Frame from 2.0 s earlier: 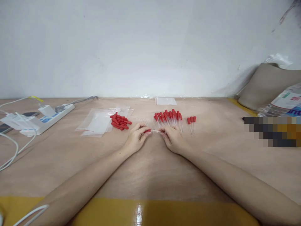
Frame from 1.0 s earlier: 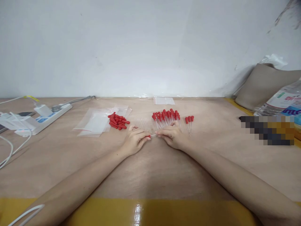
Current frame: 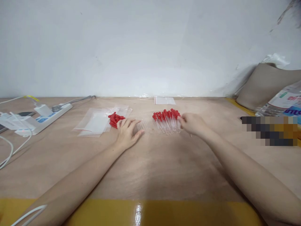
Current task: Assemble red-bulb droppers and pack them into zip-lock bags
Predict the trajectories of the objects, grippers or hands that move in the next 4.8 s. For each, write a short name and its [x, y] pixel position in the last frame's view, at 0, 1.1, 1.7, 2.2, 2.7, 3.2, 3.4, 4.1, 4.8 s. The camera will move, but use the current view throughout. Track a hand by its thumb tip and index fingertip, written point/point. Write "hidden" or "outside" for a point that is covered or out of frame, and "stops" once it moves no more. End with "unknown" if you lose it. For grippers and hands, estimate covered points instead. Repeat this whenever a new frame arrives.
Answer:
red rubber bulb: [179, 118] hidden hidden hidden [189, 115] stops
red rubber bulb: hidden hidden hidden hidden [128, 123] [137, 120] [144, 130] [146, 129] [147, 132]
clear dropper tube: hidden hidden hidden hidden [160, 128] [159, 128] [157, 130] [156, 131] [156, 133]
left hand: [143, 131]/[141, 122] [139, 127]/[138, 124] [134, 124]/[132, 121] [125, 121]/[124, 121] [127, 122]/[128, 123] [137, 123]/[139, 113] [148, 132]/[146, 130] [149, 130]/[147, 128] [151, 134]/[153, 133]
right hand: [179, 118]/[181, 125] [184, 123]/[186, 124] [183, 123]/[185, 120] [185, 120]/[188, 116] [165, 132]/[160, 130] [164, 131]/[158, 128] [162, 132]/[158, 131] [161, 133]/[157, 132] [161, 135]/[156, 134]

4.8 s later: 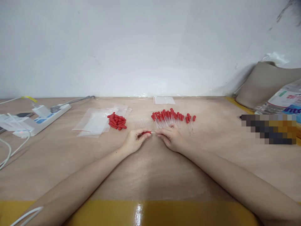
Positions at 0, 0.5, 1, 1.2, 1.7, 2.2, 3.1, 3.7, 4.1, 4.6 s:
red rubber bulb: [147, 132] [148, 137] [149, 139] [149, 136] [193, 116] [188, 117] hidden hidden hidden hidden
left hand: [150, 134]/[152, 133] [152, 139]/[154, 137] [152, 141]/[155, 138] [151, 139]/[154, 134] [144, 133]/[146, 130] [144, 133]/[146, 131] [145, 134]/[147, 133] [121, 118]/[119, 117] [120, 121]/[121, 119] [122, 117]/[122, 119]
right hand: [160, 135]/[156, 133] [160, 136]/[157, 137] [158, 137]/[158, 142] [157, 138]/[158, 140] [192, 118]/[197, 122] [182, 117]/[187, 120] [180, 122]/[180, 122] [178, 123]/[181, 124] [177, 122]/[180, 125] [159, 132]/[158, 131]

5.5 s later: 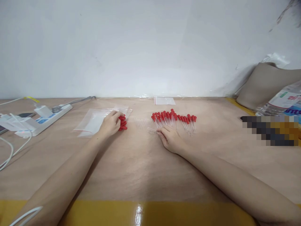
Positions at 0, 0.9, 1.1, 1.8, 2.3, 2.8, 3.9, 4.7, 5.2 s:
red rubber bulb: [121, 117] [142, 130] [144, 130] [145, 136] [146, 138] [155, 128] hidden hidden hidden
clear dropper tube: [153, 131] [154, 129] [155, 130] [155, 136] [155, 138] [163, 131] hidden hidden hidden
left hand: [117, 119]/[124, 118] [147, 131]/[144, 127] [147, 131]/[148, 129] [150, 138]/[151, 137] [151, 141]/[152, 139] [148, 138]/[148, 127] [141, 132]/[143, 130] [124, 120]/[123, 121] [122, 120]/[121, 121]
right hand: [160, 134]/[156, 133] [161, 132]/[158, 131] [161, 132]/[158, 131] [162, 136]/[157, 136] [159, 137]/[158, 141] [166, 130]/[169, 136] [179, 125]/[178, 124] [174, 120]/[176, 120] [162, 131]/[160, 130]

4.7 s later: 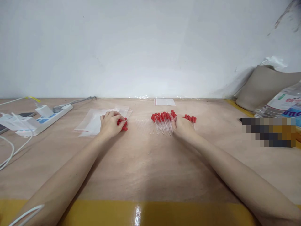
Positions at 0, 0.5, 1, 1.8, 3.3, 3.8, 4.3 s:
red rubber bulb: hidden hidden [124, 115] [147, 131] [147, 136] [186, 116] hidden
clear dropper tube: hidden [158, 128] [157, 128] [156, 131] [155, 136] hidden hidden
left hand: [124, 120]/[124, 121] [123, 120]/[121, 121] [125, 118]/[127, 112] [150, 134]/[150, 130] [152, 140]/[153, 135] [134, 126]/[134, 122] [135, 127]/[135, 125]
right hand: [174, 121]/[176, 121] [162, 131]/[160, 130] [163, 131]/[159, 129] [160, 133]/[158, 133] [157, 136]/[158, 140] [185, 118]/[188, 123] [171, 119]/[177, 118]

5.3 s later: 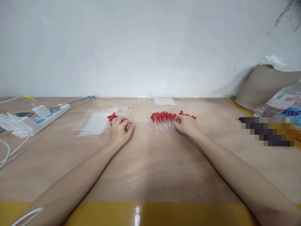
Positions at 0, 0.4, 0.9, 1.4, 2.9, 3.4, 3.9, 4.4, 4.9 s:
red rubber bulb: hidden hidden hidden [122, 120] [144, 133] [146, 138] [166, 119] hidden hidden
clear dropper tube: hidden hidden hidden [160, 124] [153, 133] [154, 138] [172, 124] hidden hidden
left hand: [132, 125]/[132, 124] [122, 118]/[120, 118] [120, 120]/[118, 121] [126, 122]/[122, 124] [148, 134]/[148, 134] [149, 140]/[150, 139] [144, 132]/[143, 124] [140, 130]/[140, 127] [139, 129]/[139, 128]
right hand: [176, 122]/[175, 122] [175, 126]/[176, 128] [175, 123]/[177, 126] [165, 127]/[163, 127] [159, 134]/[154, 134] [157, 137]/[157, 140] [167, 122]/[167, 125] [178, 119]/[181, 123] [173, 124]/[173, 126]

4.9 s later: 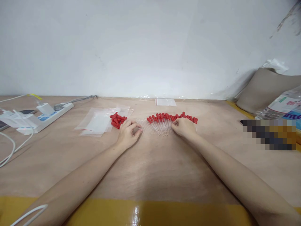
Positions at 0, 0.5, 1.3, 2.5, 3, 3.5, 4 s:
red rubber bulb: hidden [117, 118] [128, 119] [148, 134] [147, 137] [148, 136] [186, 117]
clear dropper tube: hidden hidden [169, 116] [156, 134] [155, 136] [155, 136] hidden
left hand: [141, 129]/[141, 128] [122, 117]/[120, 118] [129, 120]/[129, 120] [150, 136]/[151, 136] [151, 138]/[150, 137] [151, 138]/[151, 136] [136, 128]/[134, 122]
right hand: [174, 125]/[174, 126] [172, 127]/[175, 129] [172, 119]/[170, 120] [165, 133]/[158, 133] [162, 136]/[159, 136] [158, 135]/[159, 141] [185, 118]/[187, 123]

